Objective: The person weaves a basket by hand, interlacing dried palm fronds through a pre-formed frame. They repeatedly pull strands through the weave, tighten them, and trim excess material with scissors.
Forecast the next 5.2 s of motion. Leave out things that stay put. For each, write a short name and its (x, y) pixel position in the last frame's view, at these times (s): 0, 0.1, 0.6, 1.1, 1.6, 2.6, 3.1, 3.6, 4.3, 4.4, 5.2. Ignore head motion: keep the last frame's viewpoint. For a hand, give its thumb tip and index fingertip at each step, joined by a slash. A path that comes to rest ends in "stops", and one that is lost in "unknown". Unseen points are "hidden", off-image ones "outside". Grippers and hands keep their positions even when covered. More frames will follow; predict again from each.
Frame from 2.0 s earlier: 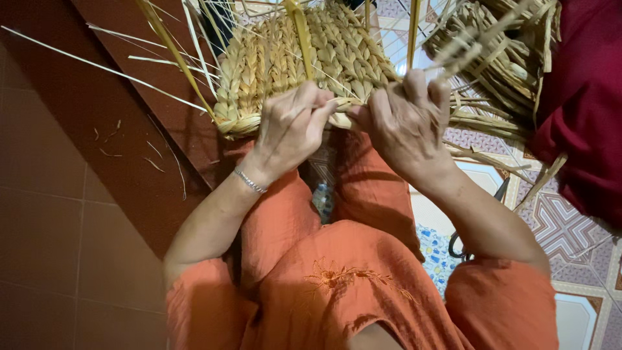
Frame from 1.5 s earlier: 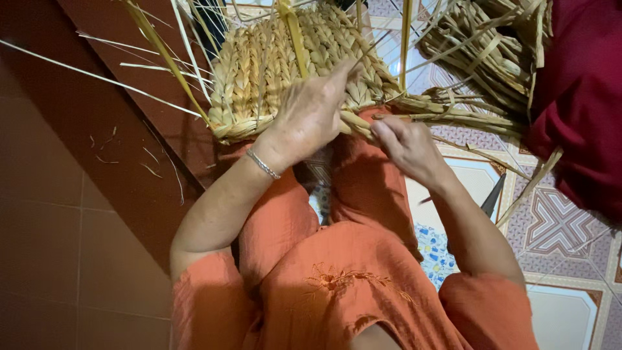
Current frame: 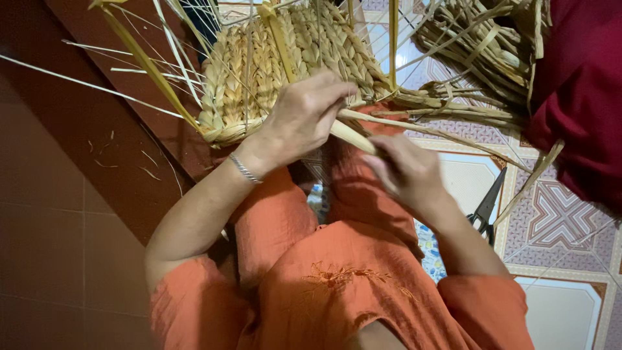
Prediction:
woven basket on yellow frame: (287, 66) (289, 66) (291, 70) (296, 68) (294, 63) (281, 69) (280, 74) (281, 72) (285, 71) (286, 70) (275, 74)
long dried frond strand: (364, 143) (390, 133) (523, 131) (485, 103) (368, 132) (399, 127) (416, 124) (479, 135) (391, 115) (394, 106) (376, 102)
left hand: (341, 99)/(351, 90) (331, 107)/(353, 90) (355, 126)/(353, 103) (339, 123)/(344, 121) (351, 87)/(345, 76) (350, 101)/(354, 91) (358, 98)/(353, 97) (348, 108)/(366, 100) (367, 125)/(363, 106) (367, 125)/(363, 105) (352, 124)/(349, 119)
right hand: (364, 155)/(371, 138) (392, 143)/(399, 130) (398, 115)/(426, 114) (358, 113)/(390, 105) (371, 108)/(372, 121) (369, 79)/(375, 71) (348, 144)/(374, 130) (389, 128)/(392, 117) (397, 112)/(394, 121) (395, 106)/(389, 114) (364, 107)/(396, 101)

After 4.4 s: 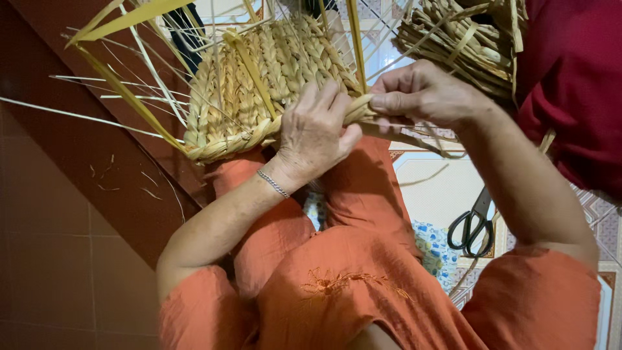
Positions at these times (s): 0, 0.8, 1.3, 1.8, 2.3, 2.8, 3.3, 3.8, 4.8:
woven basket on yellow frame: (264, 80) (254, 85) (252, 83) (255, 85) (260, 85) stops
long dried frond strand: (374, 103) (358, 100) (367, 118) (482, 121) (506, 89) (450, 39) (459, 45) (378, 20) (411, 63)
left hand: (350, 124)/(343, 106) (333, 125)/(329, 121) (334, 96)/(323, 90) (335, 110)/(343, 102) (344, 120)/(346, 110) (340, 117)/(339, 103) (338, 115)/(337, 107) (330, 102)/(319, 80) (326, 121)/(342, 97)
right hand: (375, 102)/(371, 111) (346, 106)/(377, 97) (355, 124)/(382, 111) (384, 122)/(394, 115) (368, 109)/(378, 96) (354, 115)/(362, 109) (354, 118)/(354, 113) (367, 95)/(363, 87) (414, 70)/(400, 79)

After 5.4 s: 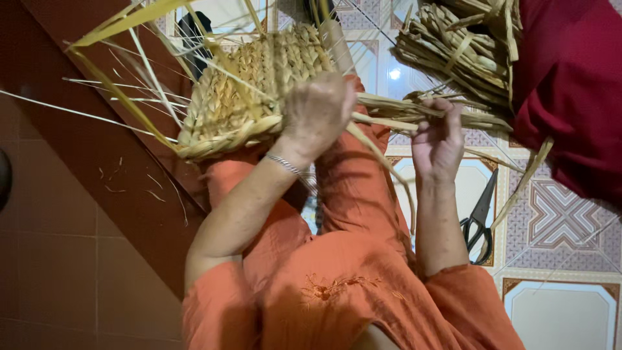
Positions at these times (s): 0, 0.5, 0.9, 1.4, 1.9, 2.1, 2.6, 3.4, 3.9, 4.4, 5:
woven basket on yellow frame: (258, 86) (172, 59) (169, 71) (268, 68) (268, 88) (245, 100) (234, 110) (243, 109) (237, 105) (261, 99) (274, 106)
long dried frond strand: (408, 107) (285, 66) (279, 123) (183, 68) (190, 89) (186, 94) (127, 207) (275, 227) (263, 230) (279, 218) (260, 227)
left hand: (347, 81)/(337, 98) (82, 85)/(92, 109) (54, 144)/(65, 162) (137, 121)/(142, 126) (171, 172)/(166, 153) (192, 194)/(165, 163) (179, 164)/(182, 156) (177, 166)/(172, 164) (187, 163)/(174, 166) (198, 145)/(186, 147) (175, 159)/(175, 151)
right hand: (461, 106)/(443, 105) (327, 62)/(323, 55) outside outside (368, 13)/outside (288, 90)/(276, 77) (173, 178)/(165, 179) (191, 175)/(170, 170) (195, 159)/(200, 143) (209, 156)/(213, 161) (454, 84)/(456, 80)

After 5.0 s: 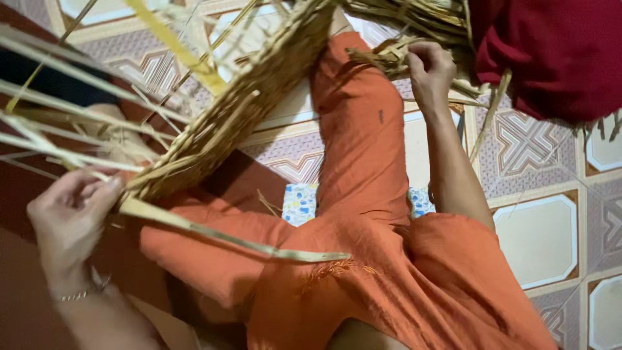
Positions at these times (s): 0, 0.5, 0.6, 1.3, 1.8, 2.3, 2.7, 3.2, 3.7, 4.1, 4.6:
woven basket on yellow frame: (219, 102) (233, 95) (229, 93) (162, 111) (166, 107) (184, 98) (180, 100) (172, 100) (163, 110) (196, 118) (150, 141)
long dried frond strand: (233, 240) (235, 244) (236, 241) (236, 241) (222, 242) (230, 233) (144, 72) (82, 104) (149, 62) (231, 102) (174, 128)
dried frond strand: (437, 78) (449, 75) (442, 74) (184, 153) (205, 137) (243, 147) (218, 131) (227, 150) (228, 162) (269, 161) (223, 195)
left hand: (109, 189)/(107, 180) (120, 185)/(117, 183) (123, 177)/(119, 177) (118, 197)/(118, 199) (128, 208)/(118, 209) (113, 169)/(37, 145) (117, 181)/(106, 161) (115, 171)/(101, 166) (133, 186)/(125, 193) (149, 211)/(129, 214) (92, 238)/(57, 238)
right hand: (410, 49)/(411, 45) (370, 69)/(377, 53) (368, 64)/(371, 56) (93, 190)/(97, 184) (121, 186)/(132, 176) (151, 207)/(114, 196) (129, 156)/(111, 145) (148, 176)/(125, 179) (120, 165)/(116, 160) (194, 209)/(197, 206) (158, 231)/(126, 218)

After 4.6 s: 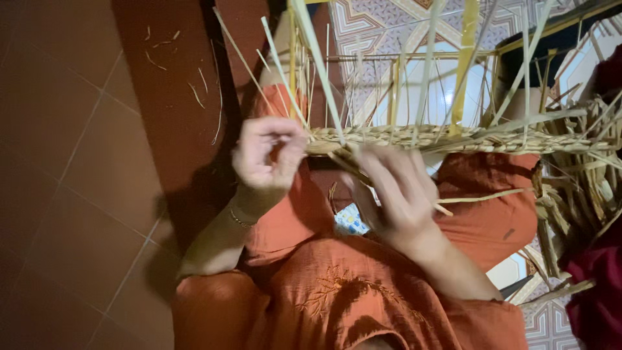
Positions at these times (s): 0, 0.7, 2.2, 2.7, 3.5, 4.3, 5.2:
woven basket on yellow frame: (447, 122) (420, 143) (432, 125) (439, 102) (443, 111) (427, 135) (435, 92)
long dried frond strand: (486, 131) (455, 199) hidden hidden hidden hidden hidden
dried frond strand: (462, 199) (428, 210) (445, 198) (449, 175) (455, 188) (445, 200) (450, 171)
left hand: (304, 137)/(291, 118) (311, 193)/(313, 200) (317, 72)/(314, 79) (316, 120)/(310, 96) (346, 117)/(333, 118) (336, 188)/(338, 187) (339, 114)/(338, 107)
right hand: (350, 173)/(365, 151) (321, 197)/(324, 184) (328, 151)/(348, 152) (350, 123)/(361, 102) (371, 171)/(381, 174) (347, 200)/(347, 197) (370, 84)/(368, 69)

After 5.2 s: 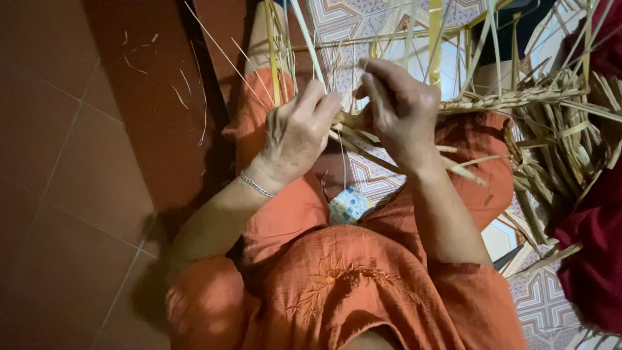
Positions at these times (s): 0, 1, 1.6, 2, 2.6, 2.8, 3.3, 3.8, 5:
woven basket on yellow frame: (432, 86) (427, 91) (431, 82) (441, 81) (394, 88) (410, 99) (416, 101) (411, 93) (421, 88)
dried frond strand: (447, 165) (432, 133) (415, 156) (488, 135) (413, 161) (419, 171) (429, 176) (434, 150) (455, 181)
wide dried frond strand: hidden hidden hidden hidden hidden (557, 221) (548, 249) (606, 235) (434, 118)
left hand: (337, 108)/(336, 101) (340, 108)/(347, 105) (356, 126)/(354, 117) (361, 119)/(359, 114) (333, 89)/(329, 81) (320, 92)/(319, 81) (328, 102)/(325, 95) (341, 102)/(341, 97) (344, 92)/(343, 60)
right hand: (368, 77)/(366, 62) (363, 149)/(370, 132) (388, 118)/(396, 112) (380, 102)/(403, 109) (443, 190)/(443, 199) (491, 217)/(486, 222) (509, 192)/(525, 192) (538, 207)/(552, 183) (379, 141)/(386, 131)

